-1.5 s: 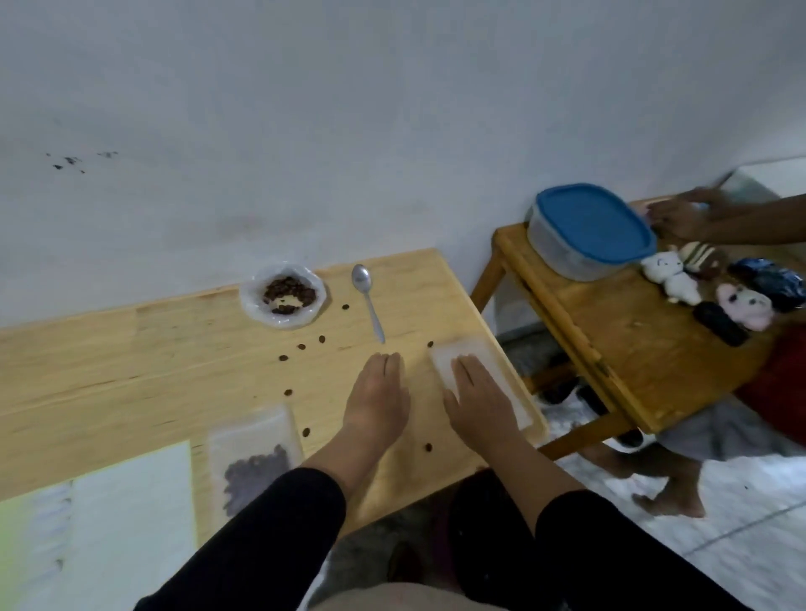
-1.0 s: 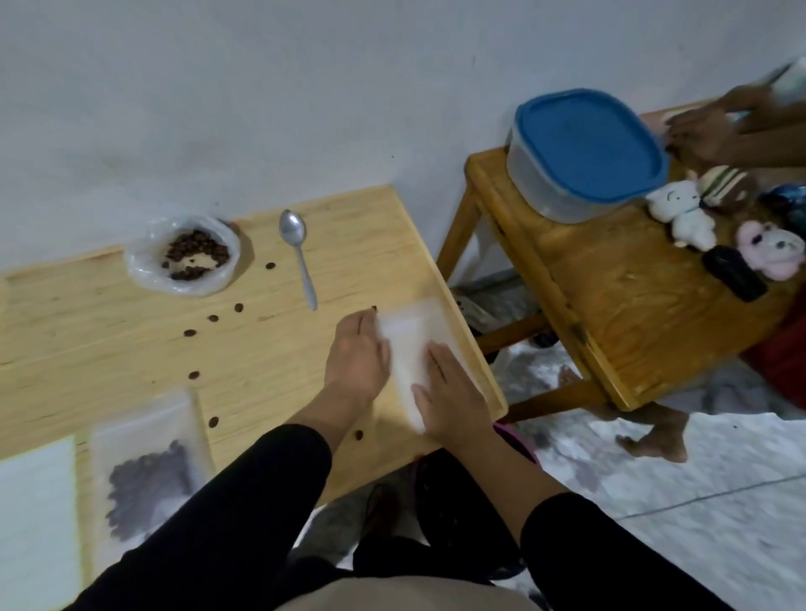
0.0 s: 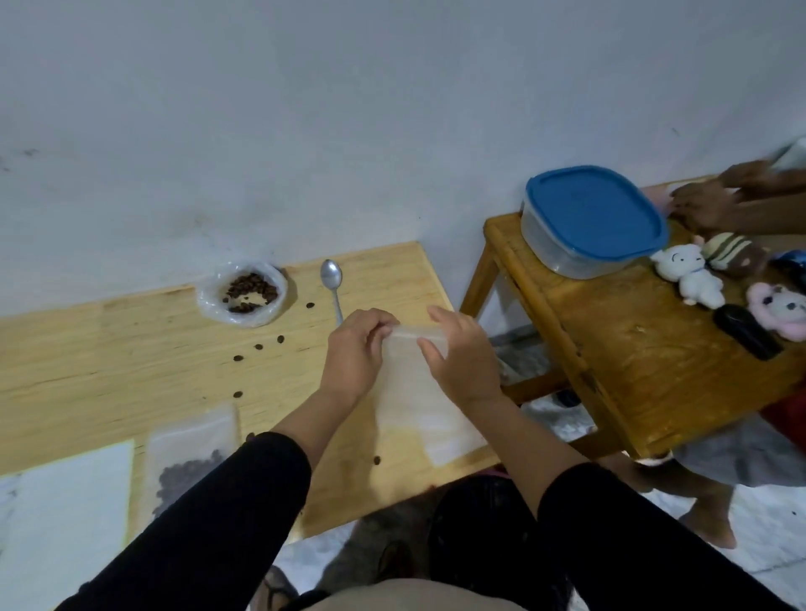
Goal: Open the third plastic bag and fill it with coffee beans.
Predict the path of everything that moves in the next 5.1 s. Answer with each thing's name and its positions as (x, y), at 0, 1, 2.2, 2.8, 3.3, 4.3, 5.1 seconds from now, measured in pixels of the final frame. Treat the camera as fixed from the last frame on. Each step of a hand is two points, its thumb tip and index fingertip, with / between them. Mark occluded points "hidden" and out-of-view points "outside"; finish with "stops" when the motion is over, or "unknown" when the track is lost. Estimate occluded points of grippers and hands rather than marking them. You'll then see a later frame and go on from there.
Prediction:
translucent zip plastic bag: (411, 378) (84, 316) (127, 293) (134, 313) (135, 321) (168, 310) (181, 300)
metal spoon: (335, 290) (335, 290) (335, 290) (335, 290) (332, 285) (262, 292) (286, 285)
left hand: (381, 328)/(394, 326) (111, 291)/(111, 273) (132, 289)/(126, 260) (180, 340)/(141, 267) (189, 337)/(125, 299) (215, 323)/(163, 293) (223, 312)/(177, 286)
right hand: (423, 337)/(432, 313) (122, 304)/(121, 295) (160, 283)/(147, 274) (184, 293)/(163, 291) (326, 316)/(329, 314) (264, 283)/(255, 295) (298, 276)/(280, 275)

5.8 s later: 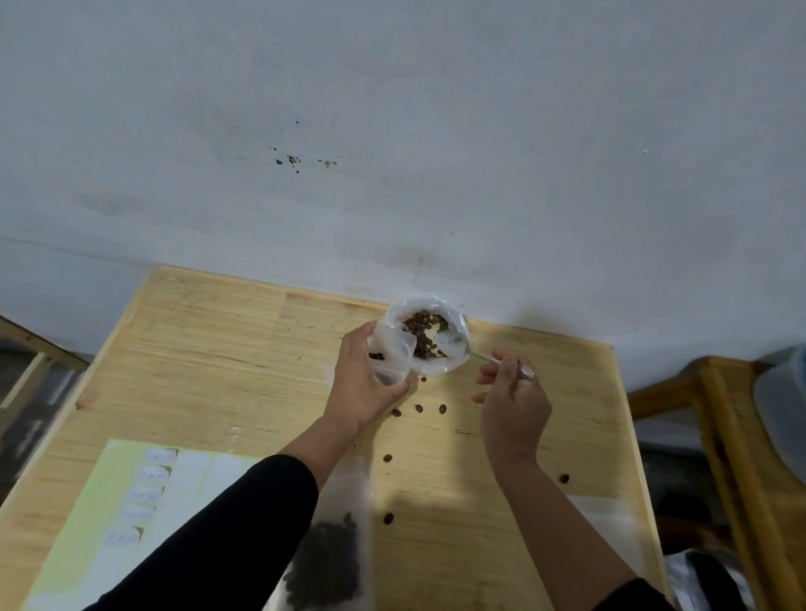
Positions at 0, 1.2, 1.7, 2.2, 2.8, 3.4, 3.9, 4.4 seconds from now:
translucent zip plastic bag: (390, 355) (394, 352) (397, 359) (397, 356) (397, 354) (404, 363) (418, 385) (445, 415)
metal spoon: (479, 355) (453, 348) (455, 356) (450, 343) (444, 358) (509, 397) (513, 399) (520, 384)
left hand: (415, 373)/(374, 319) (419, 377)/(378, 319) (422, 380)/(384, 321) (424, 377)/(387, 319) (426, 376)/(384, 315) (429, 388)/(391, 322) (444, 408)/(404, 341) (495, 473)/(431, 351)
right hand: (515, 357)/(492, 352) (490, 354)/(469, 345) (487, 365)/(469, 360) (478, 353)/(463, 348) (476, 367)/(465, 357) (513, 430)/(515, 418) (518, 428)/(513, 427) (465, 385)/(454, 387)

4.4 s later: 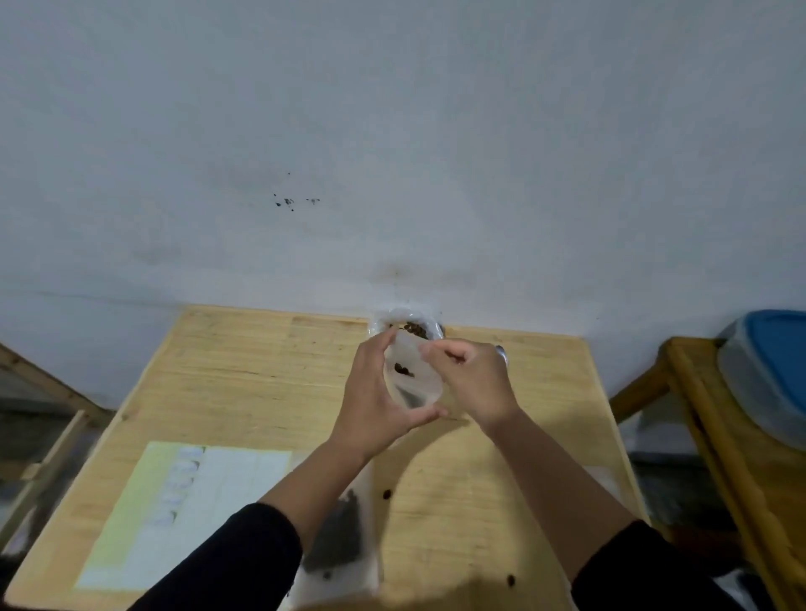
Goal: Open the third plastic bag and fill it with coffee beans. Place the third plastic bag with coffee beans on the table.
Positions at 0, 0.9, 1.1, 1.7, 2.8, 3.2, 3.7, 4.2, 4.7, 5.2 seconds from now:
translucent zip plastic bag: (411, 372) (338, 461) (341, 445) (331, 455) (325, 501) (333, 510) (336, 517) (322, 514) stops
left hand: (453, 413)/(398, 326) (308, 397)/(312, 372) (311, 392)/(317, 371) (300, 389)/(313, 391) (305, 488)/(302, 440) (310, 496)/(307, 461) (320, 480)/(320, 435) (444, 525)/(453, 486) (548, 501)/(539, 465) (553, 485)/(559, 462)
right hand: (423, 345)/(415, 347) (379, 400)/(363, 400) (370, 403)/(359, 394) (335, 393)/(330, 387) (330, 490)/(329, 480) (343, 495)/(351, 481) (334, 527)/(357, 505) (513, 510)/(541, 473) (579, 550)/(601, 524) (567, 566)/(592, 532)

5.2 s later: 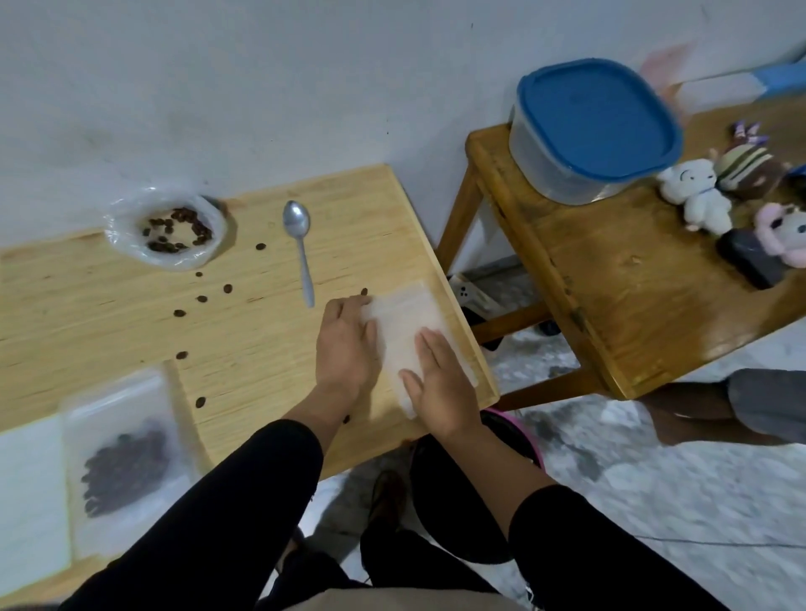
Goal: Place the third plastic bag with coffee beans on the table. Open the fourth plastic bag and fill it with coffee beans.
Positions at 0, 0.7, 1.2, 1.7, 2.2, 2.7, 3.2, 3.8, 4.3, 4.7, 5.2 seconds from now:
translucent zip plastic bag: (407, 335) (403, 339) (405, 341) (407, 350) (411, 358) (392, 348) (194, 253) outside (2, 243) (30, 222) (70, 222)
left hand: (368, 320)/(369, 297) (356, 316)/(364, 303) (375, 316)/(367, 302) (368, 321)/(366, 311) (371, 321)/(364, 309) (344, 298)/(349, 297) (159, 205)/(109, 184) (21, 254)/outside (16, 226)/(18, 203) (42, 205)/(31, 175) (66, 201)/(48, 160)
right hand: (404, 381)/(420, 344) (403, 365)/(419, 326) (404, 367)/(421, 324) (424, 335)/(448, 302) (442, 326)/(450, 303) (419, 316)/(417, 301) (231, 219)/(250, 215) outside (26, 239)/(7, 222) (58, 196)/(3, 173) (86, 195)/(71, 186)

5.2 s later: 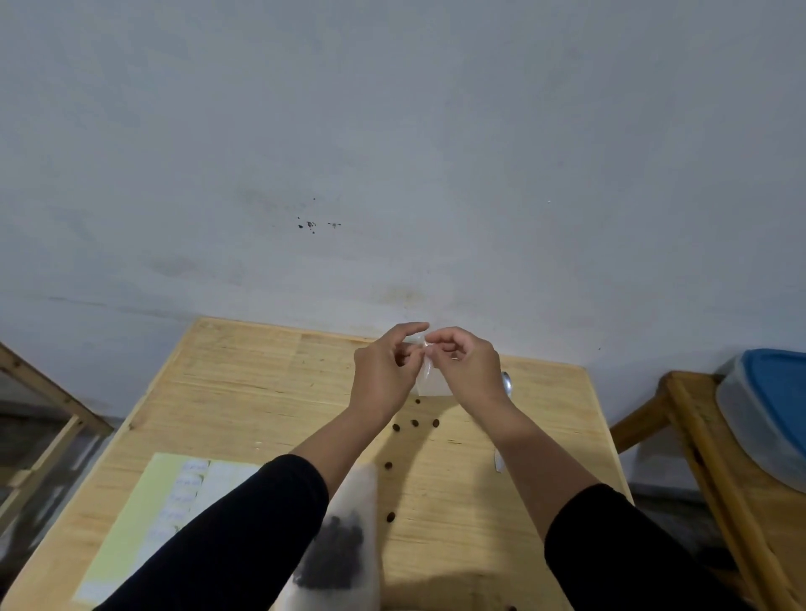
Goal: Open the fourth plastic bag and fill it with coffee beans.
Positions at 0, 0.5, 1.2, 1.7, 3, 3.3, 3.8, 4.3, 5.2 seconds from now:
translucent zip plastic bag: (427, 367) (420, 362) (404, 390) (395, 384) (362, 369) (370, 372) (378, 371) (378, 377) (383, 376)
metal spoon: (506, 388) (506, 388) (506, 388) (506, 388) (426, 368) (434, 381) (440, 369) (452, 376) (452, 376)
left hand: (421, 349)/(427, 324) (392, 346)/(402, 321) (421, 424)/(410, 327) (411, 409)/(390, 345) (385, 381)/(350, 330) (392, 384)/(355, 333) (400, 384)/(364, 334) stops
right hand: (429, 347)/(424, 339) (449, 358)/(432, 350) (415, 378)/(397, 356) (471, 383)/(465, 369) (412, 385)/(413, 380) (443, 382)/(427, 388) (457, 373)/(449, 369) (472, 372)/(461, 376) (473, 366)/(462, 371)

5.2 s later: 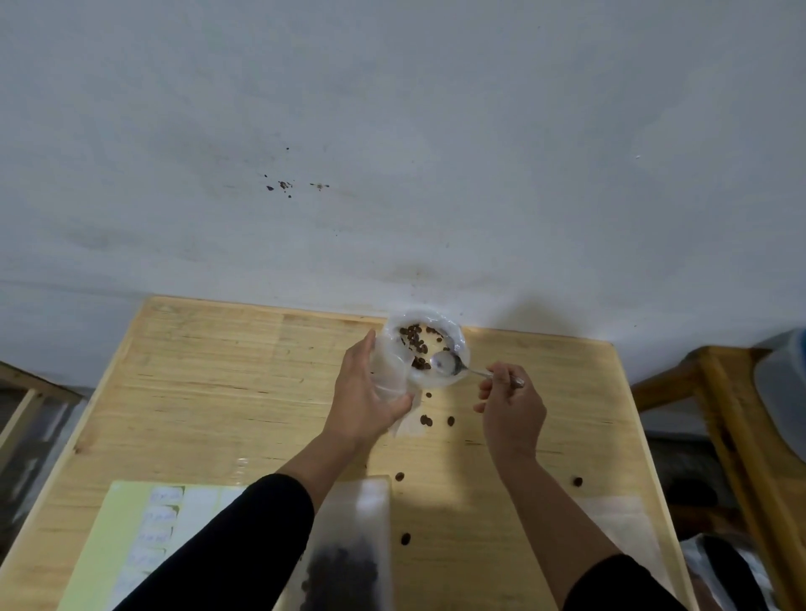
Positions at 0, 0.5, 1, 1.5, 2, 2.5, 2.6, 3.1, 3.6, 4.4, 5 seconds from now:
translucent zip plastic bag: (390, 377) (394, 369) (391, 369) (394, 367) (394, 369) (395, 364) (395, 364) (396, 366) (395, 359) (394, 368) (403, 403)
metal spoon: (472, 370) (443, 371) (471, 356) (458, 338) (457, 368) (436, 356) (442, 358) (463, 349) (430, 365) (534, 394) (553, 437)
left hand: (416, 390)/(370, 326) (418, 380)/(373, 320) (419, 385)/(373, 322) (419, 383)/(371, 321) (421, 381)/(372, 317) (422, 379)/(377, 317) (423, 380)/(376, 317) (424, 381)/(376, 316) (419, 372)/(373, 302) (418, 390)/(369, 320) (438, 432)/(378, 330)
right hand: (502, 365)/(487, 369) (468, 375)/(454, 374) (503, 357)/(486, 358) (499, 340)/(480, 341) (480, 382)/(466, 377) (459, 370)/(447, 362) (464, 370)/(451, 364) (499, 357)/(478, 353) (456, 397)/(455, 386) (538, 426)/(537, 420) (423, 382)/(422, 371)

